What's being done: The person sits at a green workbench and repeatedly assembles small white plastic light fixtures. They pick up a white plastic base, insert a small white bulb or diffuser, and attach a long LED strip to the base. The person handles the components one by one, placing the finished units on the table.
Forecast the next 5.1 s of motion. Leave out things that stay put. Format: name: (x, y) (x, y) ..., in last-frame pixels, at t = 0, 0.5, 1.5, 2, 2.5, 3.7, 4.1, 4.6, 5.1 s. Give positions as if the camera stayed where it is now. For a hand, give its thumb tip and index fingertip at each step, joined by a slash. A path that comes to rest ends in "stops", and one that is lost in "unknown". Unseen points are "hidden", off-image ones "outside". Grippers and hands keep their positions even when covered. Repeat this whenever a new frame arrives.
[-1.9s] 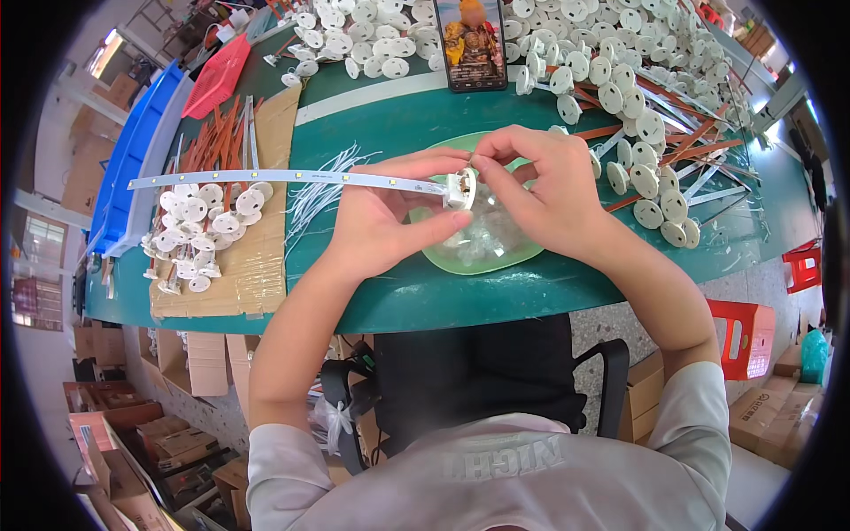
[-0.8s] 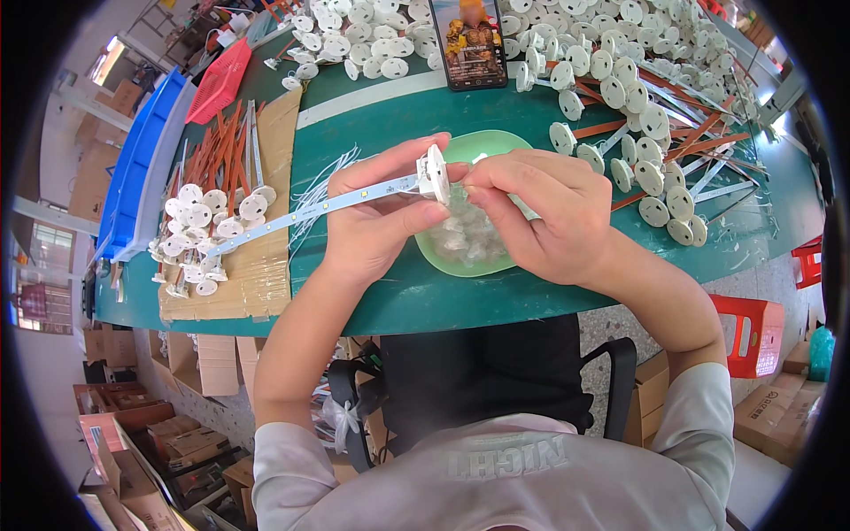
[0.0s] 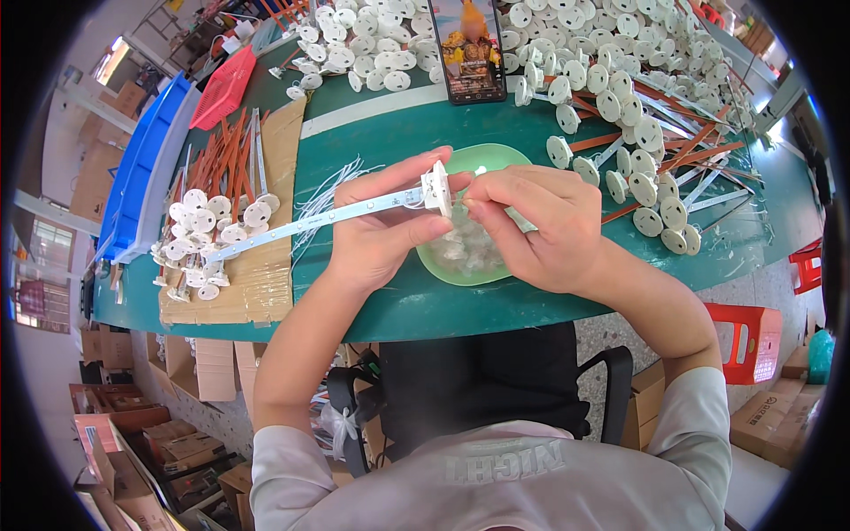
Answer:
LED strip with round white base: (369, 206) (374, 204) (350, 221) (316, 139) (182, 169) (243, 170) stops
left hand: (442, 231)/(438, 152) (452, 225)/(444, 157) (458, 208)/(446, 160) (331, 150)/(326, 132) (191, 179)/(170, 186) (390, 156)/(384, 162) (396, 162)/(389, 168) (397, 166)/(391, 170) (400, 170)/(391, 174)
right hand: (475, 202)/(474, 192) (468, 205)/(460, 194) (465, 197)/(482, 186) (483, 178)/(489, 174) (695, 250)/(702, 253) (639, 232)/(641, 206) (655, 218)/(653, 207) (617, 227)/(649, 173) (655, 200)/(675, 174)

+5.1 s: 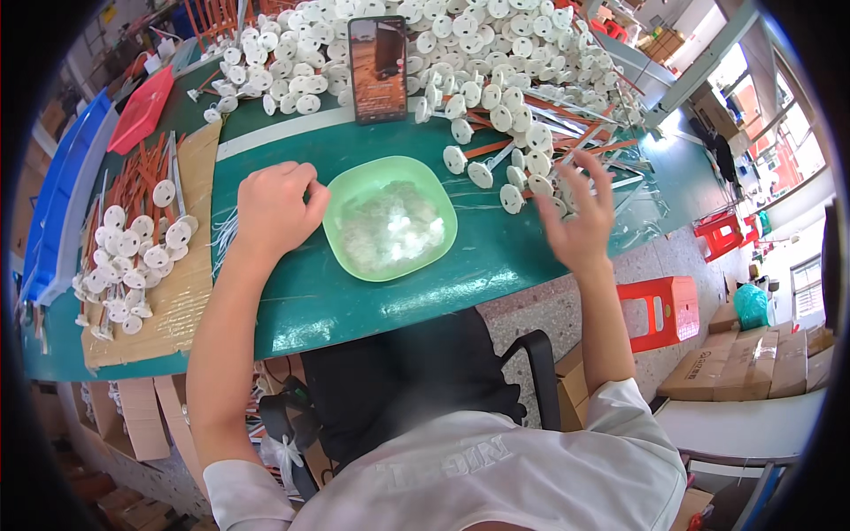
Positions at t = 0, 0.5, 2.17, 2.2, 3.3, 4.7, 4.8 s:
LED strip with round white base: hidden (613, 217) (312, 132) (308, 135) (309, 163) (261, 163) (273, 152)
left hand: (311, 186)/(304, 190) (306, 189)/(294, 198) (361, 210)/(355, 152) (361, 214)/(352, 156) (341, 218)/(342, 174) (367, 248)/(358, 166) (366, 255)/(363, 179)
right hand: (545, 191)/(561, 166) (645, 161)/(645, 147) (382, 196)/(374, 179) (381, 199)/(374, 183) (389, 204)/(368, 188) (384, 222)/(386, 212) (385, 219)/(385, 212)

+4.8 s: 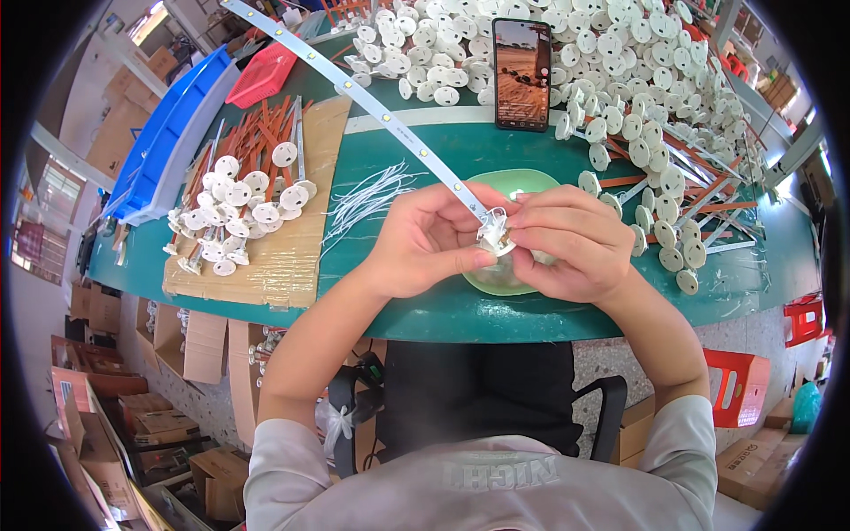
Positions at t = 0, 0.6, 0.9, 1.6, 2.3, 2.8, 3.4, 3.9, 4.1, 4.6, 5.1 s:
LED strip with round white base: (412, 142) (427, 136) (224, 119) hidden hidden hidden hidden hidden hidden hidden hidden
left hand: (488, 266)/(500, 189) (478, 252)/(482, 181) (248, 151)/(250, 120) (108, 129)/(106, 126) (478, 191)/(470, 189) (476, 185)/(465, 185) (478, 186)/(470, 188) (645, 476)/(643, 463) (637, 471)/(633, 456) (647, 470)/(644, 461) (471, 87)/(436, 97)
right hand: (514, 234)/(518, 229) (513, 231)/(516, 225) (528, 232)/(527, 229) (520, 256)/(513, 251) (682, 255)/(698, 231) (683, 261)/(705, 240) (680, 268)/(701, 249) stops

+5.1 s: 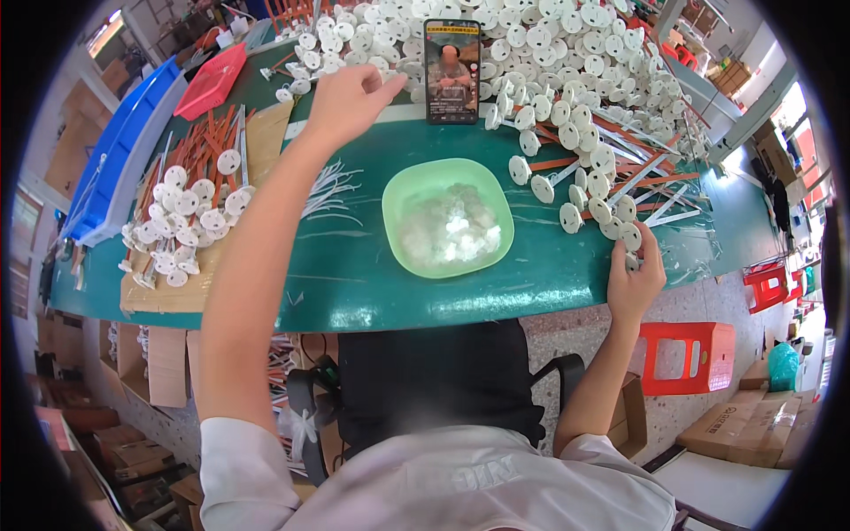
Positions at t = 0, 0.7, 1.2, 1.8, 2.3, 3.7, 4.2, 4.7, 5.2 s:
LED strip with round white base: hidden hidden hidden hidden hidden (427, 97) (445, 130) (411, 141) (422, 125)
left hand: (407, 88)/(375, 99) (429, 73)/(412, 84) (471, 88)/(444, 71) (428, 67)/(411, 81) (414, 157)/(403, 163) (417, 156)/(453, 159) (442, 199)/(457, 169) (444, 203)/(458, 153) (455, 210)/(462, 148)
right hand: (623, 242)/(636, 223) (623, 250)/(639, 233) (622, 244)/(637, 228) (620, 245)/(634, 231) (629, 241)/(636, 224) (444, 193)/(446, 152) (467, 206)/(468, 179) (471, 191)/(468, 166) (463, 208)/(464, 179)

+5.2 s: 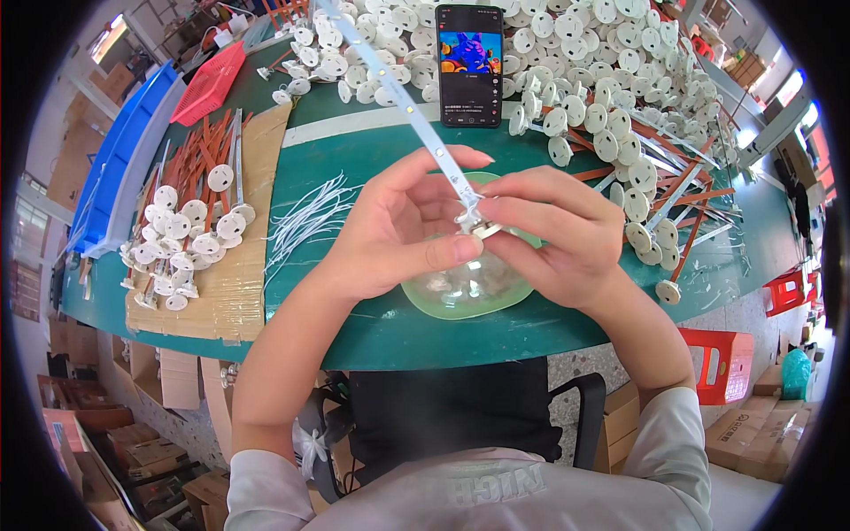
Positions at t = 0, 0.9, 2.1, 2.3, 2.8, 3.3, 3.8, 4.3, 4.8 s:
LED strip with round white base: (428, 137) (432, 128) (522, 134) (566, 163) (521, 104) (500, 111) (494, 137) (608, 139) (618, 207)
left hand: (472, 248)/(480, 164) (400, 157)/(408, 152) (473, 247)/(496, 164) (467, 248)/(497, 180) (479, 240)/(476, 158) (476, 235)/(470, 155) (471, 225)/(467, 152) (464, 217)/(470, 166) (454, 217)/(486, 178)
right hand: (481, 240)/(483, 210) (490, 225)/(487, 208) (488, 211)/(486, 200) (489, 216)/(487, 205) (493, 191)/(488, 180) (506, 174)/(499, 166) (492, 198)/(488, 184) (487, 197)/(481, 181) (489, 203)/(482, 194)

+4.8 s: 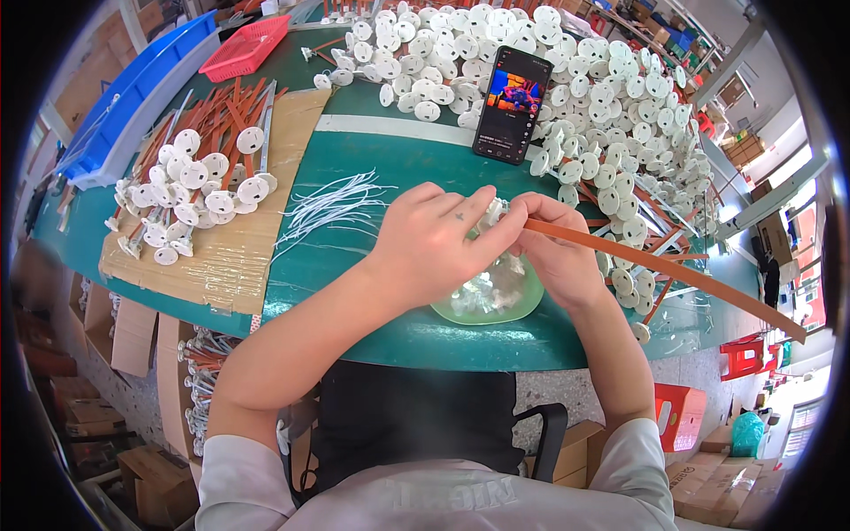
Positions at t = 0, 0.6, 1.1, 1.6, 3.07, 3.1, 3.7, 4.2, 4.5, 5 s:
LED strip with round white base: (618, 250) (458, 121) (453, 132) (468, 147) (395, 144) (392, 151) (382, 175) stops
left hand: (479, 233)/(517, 204) (490, 202)/(481, 160) (492, 201)/(488, 178) (506, 242)/(500, 205) (469, 205)/(461, 150) (470, 207)/(464, 152) (479, 211)/(474, 164) (478, 211)/(471, 162) (480, 217)/(475, 170) (479, 218)/(475, 170)
right hand: (510, 227)/(504, 218) (560, 179)/(556, 183) (524, 213)/(531, 183) (507, 242)/(513, 219) (467, 282)/(464, 240) (465, 286)/(462, 245) (467, 291)/(476, 260) (468, 281)/(496, 250) (474, 289)/(485, 257) (473, 288)/(471, 281)

